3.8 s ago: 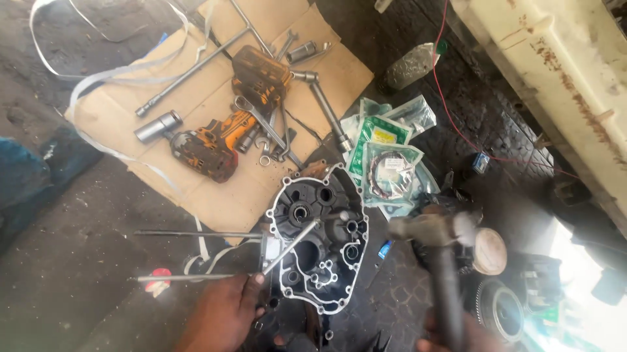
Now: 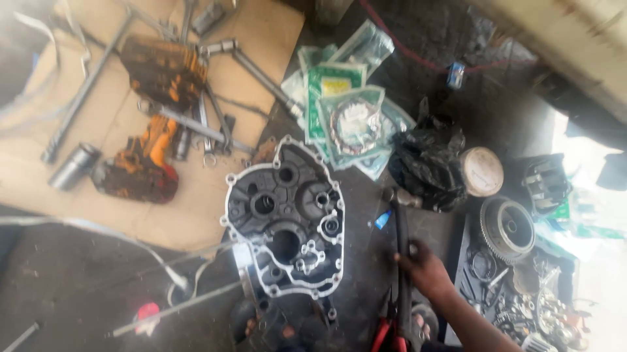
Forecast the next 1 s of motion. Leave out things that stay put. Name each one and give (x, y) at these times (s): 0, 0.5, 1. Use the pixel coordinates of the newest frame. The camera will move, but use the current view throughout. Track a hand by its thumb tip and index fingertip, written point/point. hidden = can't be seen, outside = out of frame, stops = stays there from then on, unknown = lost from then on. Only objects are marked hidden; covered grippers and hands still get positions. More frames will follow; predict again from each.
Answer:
ball-peen hammer with black handle: (403, 249) (390, 251) (390, 251)
right hand: (397, 257)/(410, 242) (378, 306)/(397, 288) (368, 204)/(373, 203)

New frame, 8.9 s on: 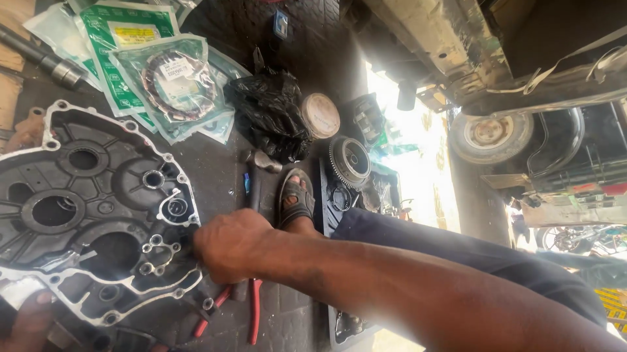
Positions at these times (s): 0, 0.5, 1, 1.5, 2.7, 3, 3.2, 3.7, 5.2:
small razor blade: hidden (253, 223) (240, 282) (218, 245) (241, 233) (207, 210) (207, 196) (224, 185) (183, 179)
right hand: (221, 269)/(208, 261) (254, 262)/(243, 241) (248, 299)/(247, 279) (248, 246)/(230, 236) (262, 247)/(249, 231) (219, 208)/(215, 204) (235, 196)/(223, 192) (233, 194)/(240, 188) (187, 188)/(183, 176)

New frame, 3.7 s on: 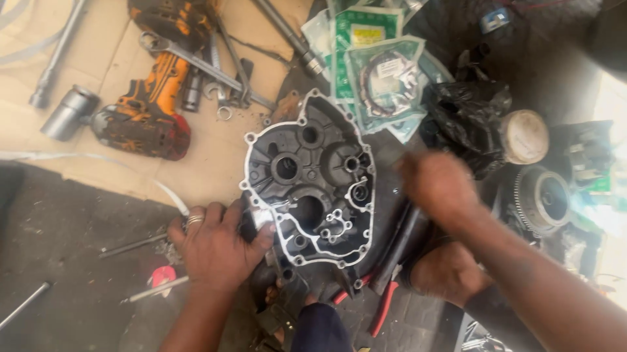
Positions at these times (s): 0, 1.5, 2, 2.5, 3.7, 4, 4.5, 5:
small razor blade: (391, 158) (365, 142) (342, 112) (354, 127) (347, 121) (341, 123) (372, 98) (352, 124)
grey stringy rag: (168, 250) (227, 242) (192, 222) stops
left hand: (273, 226)/(239, 203) (237, 204)/(212, 217) (296, 193)/(266, 144) (288, 197)/(260, 132) (285, 193)/(251, 130) stops
right hand: (397, 169)/(402, 165) (367, 150)/(364, 139) (353, 129)/(347, 113) (356, 140)/(354, 112) (346, 120)/(351, 131) (351, 123)/(345, 116) (371, 117)/(364, 108) (368, 132)/(352, 124)

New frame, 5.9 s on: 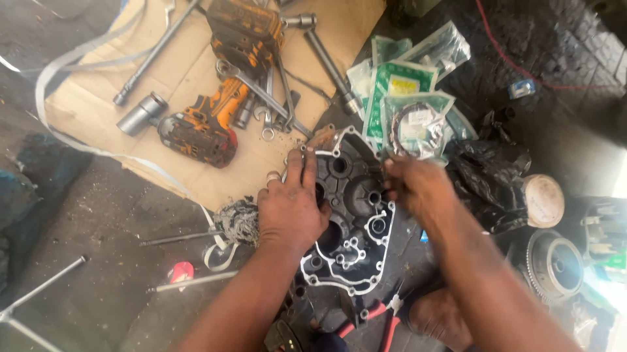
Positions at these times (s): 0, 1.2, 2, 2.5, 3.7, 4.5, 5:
small razor blade: (385, 156) (412, 148) (395, 143) (401, 149) (387, 151) hidden hidden
right hand: (390, 163)/(385, 159) (423, 159)/(407, 155) (403, 150)/(398, 140) (403, 153)/(408, 151) (398, 153)/(401, 153) (396, 155)/(398, 154) (403, 161)/(408, 162)

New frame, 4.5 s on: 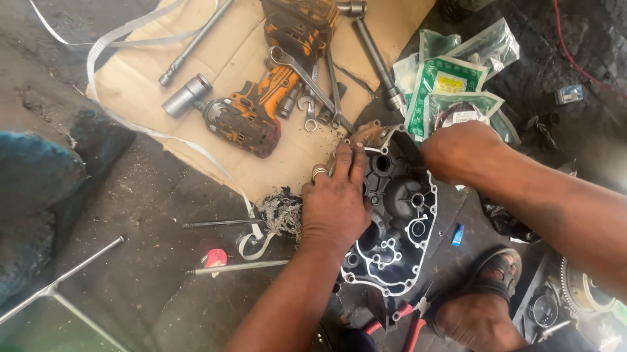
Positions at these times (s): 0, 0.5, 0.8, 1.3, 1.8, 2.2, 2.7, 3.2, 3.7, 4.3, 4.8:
small razor blade: hidden hidden (434, 155) (431, 155) (428, 195) (431, 145) (404, 136) (411, 126) (411, 128) (405, 129) (406, 131)
right hand: (437, 154)/(437, 153) (442, 160)/(446, 162) (444, 159)/(439, 151) (436, 165)/(451, 166) (437, 182)/(456, 189) (453, 161)/(434, 152) (417, 144)/(412, 134) (423, 133)/(419, 122) (424, 135)/(415, 123) (424, 142)/(414, 129) (422, 143)/(414, 129)

